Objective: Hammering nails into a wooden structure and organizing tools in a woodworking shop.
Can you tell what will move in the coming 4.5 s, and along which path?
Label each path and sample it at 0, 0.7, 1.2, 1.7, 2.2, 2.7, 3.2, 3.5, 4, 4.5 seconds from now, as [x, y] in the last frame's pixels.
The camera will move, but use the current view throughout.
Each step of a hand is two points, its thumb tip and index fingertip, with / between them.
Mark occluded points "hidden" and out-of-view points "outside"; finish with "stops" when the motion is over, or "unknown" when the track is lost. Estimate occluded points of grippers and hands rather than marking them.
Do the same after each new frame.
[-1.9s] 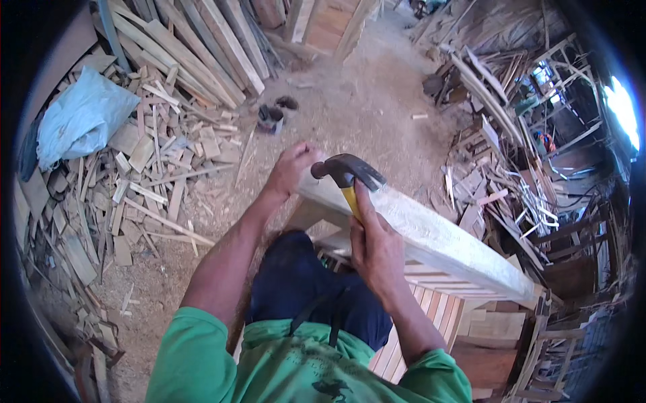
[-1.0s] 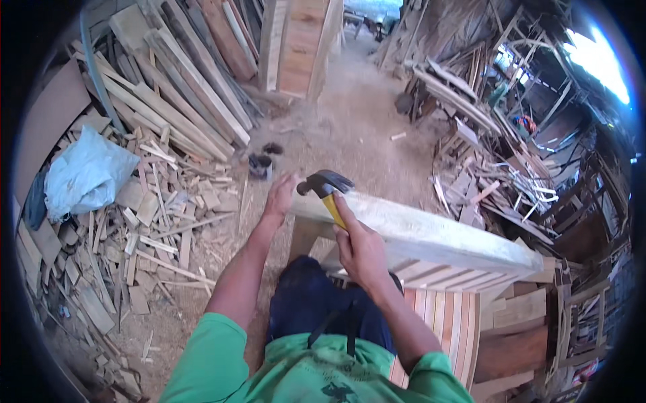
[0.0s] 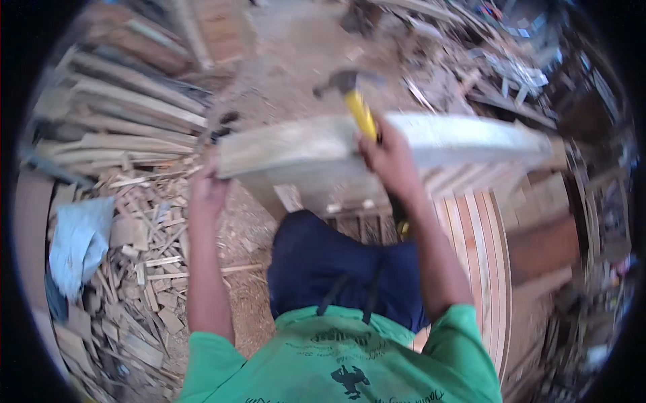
claw hammer with yellow and black handle: [362, 116] [435, 145] [443, 127] [438, 122] [437, 137] [426, 132] [424, 104] [441, 110] [320, 158] [262, 112]
left hand: [211, 155]/[221, 146] [334, 255]/[341, 246] [340, 270]/[339, 267] [334, 265]/[335, 256] [336, 246]/[333, 237] [328, 223]/[327, 225] [326, 254]/[329, 245] [322, 238]/[324, 224] [221, 143]/[222, 137] [238, 139]/[241, 135]
right hand: [359, 135]/[363, 115] [426, 97]/[420, 94] [435, 100]/[427, 96] [428, 100]/[422, 95] [431, 96]/[422, 94] [427, 101]/[417, 93] [422, 109]/[417, 107] [432, 119]/[435, 109] [334, 171]/[332, 141] [285, 141]/[270, 94]

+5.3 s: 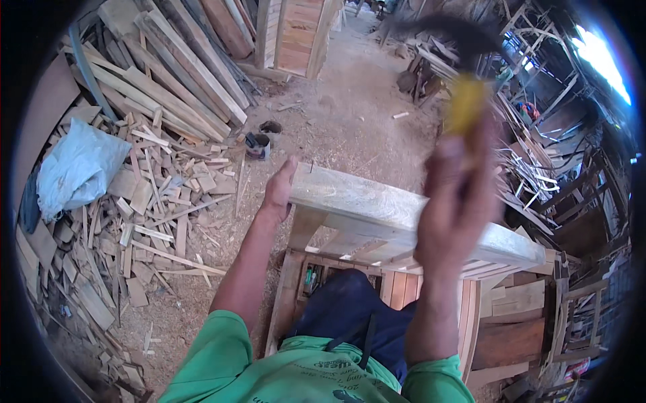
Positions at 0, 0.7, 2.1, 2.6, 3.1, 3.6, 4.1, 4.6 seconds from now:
claw hammer with yellow and black handle: [464, 109] [393, 136] [320, 175] [395, 193] [452, 243] [455, 242] [431, 248] [414, 216]
left hand: [289, 158]/[300, 155] [279, 151]/[300, 154] [260, 148]/[288, 156] [240, 150]/[264, 149] [326, 294]/[327, 289] [335, 270]/[333, 269] [299, 205]/[301, 200] [316, 187]/[320, 183]
right hand: [444, 141]/[481, 92] [388, 166]/[403, 134] [331, 204]/[330, 168] [403, 223]/[403, 191] [444, 255]/[460, 235] [447, 256]/[464, 234] [425, 264]/[439, 242] [405, 232]/[432, 197]

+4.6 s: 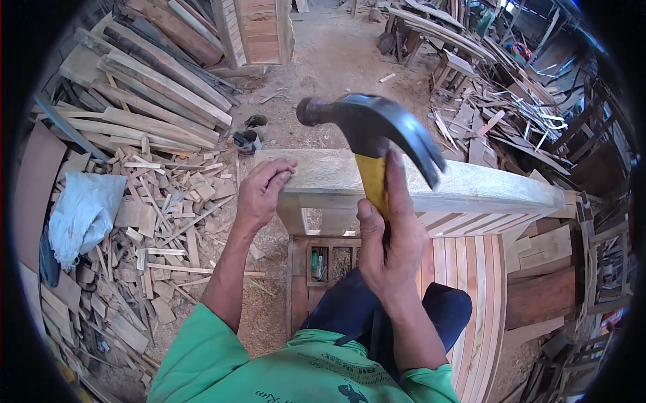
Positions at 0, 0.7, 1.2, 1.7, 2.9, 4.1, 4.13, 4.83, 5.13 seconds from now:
claw hammer with yellow and black handle: [373, 183] [418, 179] [390, 189] [331, 190] [427, 186] [445, 203] [447, 203] [407, 210] [344, 177]
left hand: [287, 173]/[292, 168] [303, 198]/[277, 150] [308, 199]/[283, 152] [309, 199]/[284, 151] [272, 205]/[258, 178] [346, 263]/[344, 263] [346, 261]/[344, 261] [301, 232]/[302, 235] [303, 279]/[301, 272]
right hand: [369, 202]/[388, 156] [389, 203]/[423, 159] [359, 209]/[372, 175] [353, 219]/[363, 182] [428, 211]/[441, 172] [439, 221]/[454, 191] [440, 221]/[456, 191] [406, 233]/[420, 200] [356, 214]/[360, 171]

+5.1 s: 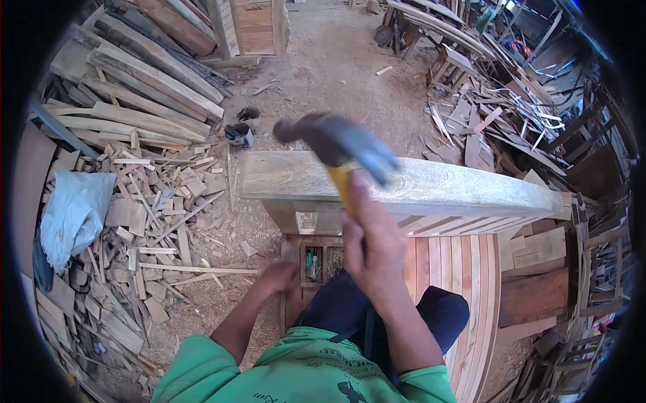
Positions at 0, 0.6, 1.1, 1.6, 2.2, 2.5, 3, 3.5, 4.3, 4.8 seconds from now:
claw hammer with yellow and black handle: [343, 183] [327, 152] [352, 193] [347, 175] [314, 143] [541, 107] [523, 96] [560, 150] [344, 151] [312, 165]
small steel nail: hidden hidden hidden hidden hidden hidden hidden hidden [236, 136] [260, 143]
left hand: [296, 278]/[294, 271] [314, 283]/[316, 285] [219, 185]/[224, 184] [277, 146]/[281, 143] [287, 151]/[286, 147] [256, 137]/[258, 125] [241, 147]/[243, 135] [234, 143]/[224, 131] [236, 142]/[235, 138] [249, 138]/[252, 137]
right hand: [355, 222]/[361, 178] [322, 189]/[331, 137] [361, 229]/[363, 186] [357, 214]/[363, 168] [337, 178]/[337, 128] [440, 148]/[499, 96] [440, 149]/[493, 93] [469, 169]/[536, 134] [348, 194]/[365, 143] [330, 201]/[329, 158]

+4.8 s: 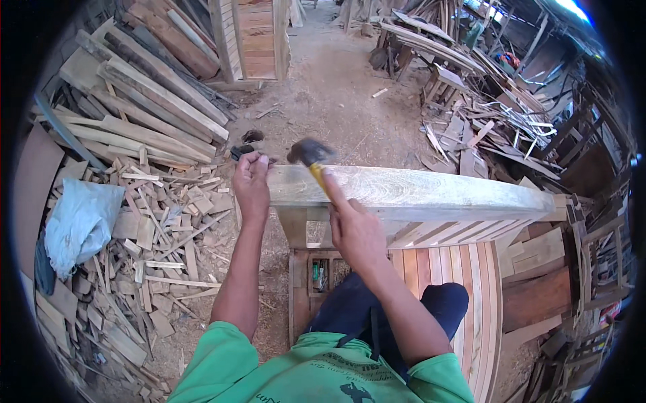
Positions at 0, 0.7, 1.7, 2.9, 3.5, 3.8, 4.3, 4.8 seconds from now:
claw hammer with yellow and black handle: [320, 178] [319, 178] [329, 195] [407, 163] [329, 187] [464, 211] [476, 231] [466, 235]
small steel nail: [272, 160] [291, 172] [303, 183] hidden hidden hidden hidden hidden
left hand: [261, 156]/[264, 155] [285, 180]/[286, 176] [283, 154]/[298, 163] [275, 145]/[294, 158] [247, 157]/[265, 157] [261, 244]/[263, 241] [336, 283]/[333, 275] [333, 287]/[330, 282]
right hand: [336, 211]/[335, 172] [340, 209]/[334, 161] [344, 218]/[345, 175] [351, 204]/[392, 153] [346, 215]/[346, 179] [460, 235]/[472, 212] [472, 248]/[482, 227] [466, 254]/[471, 227]

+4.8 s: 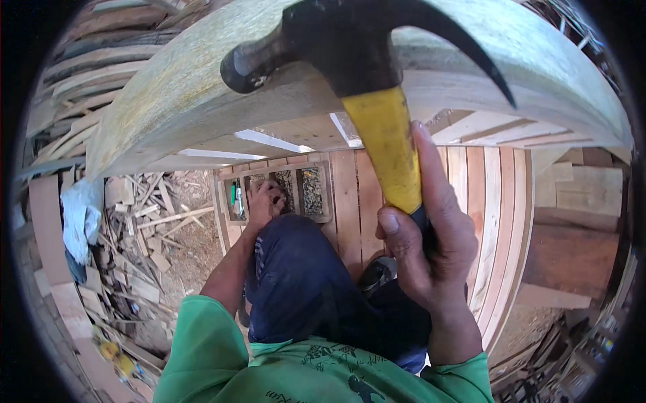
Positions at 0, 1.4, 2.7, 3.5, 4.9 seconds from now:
claw hammer with yellow and black handle: [392, 156] [526, 112] [498, 107] [309, 78] [175, 45]
left hand: [281, 202]/[278, 197] [297, 200]/[294, 189] [267, 197]/[269, 191] [270, 211]/[269, 212] [219, 69]/[228, 62]
right hand: [384, 211]/[411, 131] [494, 142]/[528, 108] [474, 140]/[513, 100] [357, 148]/[342, 70] [237, 93]/outside

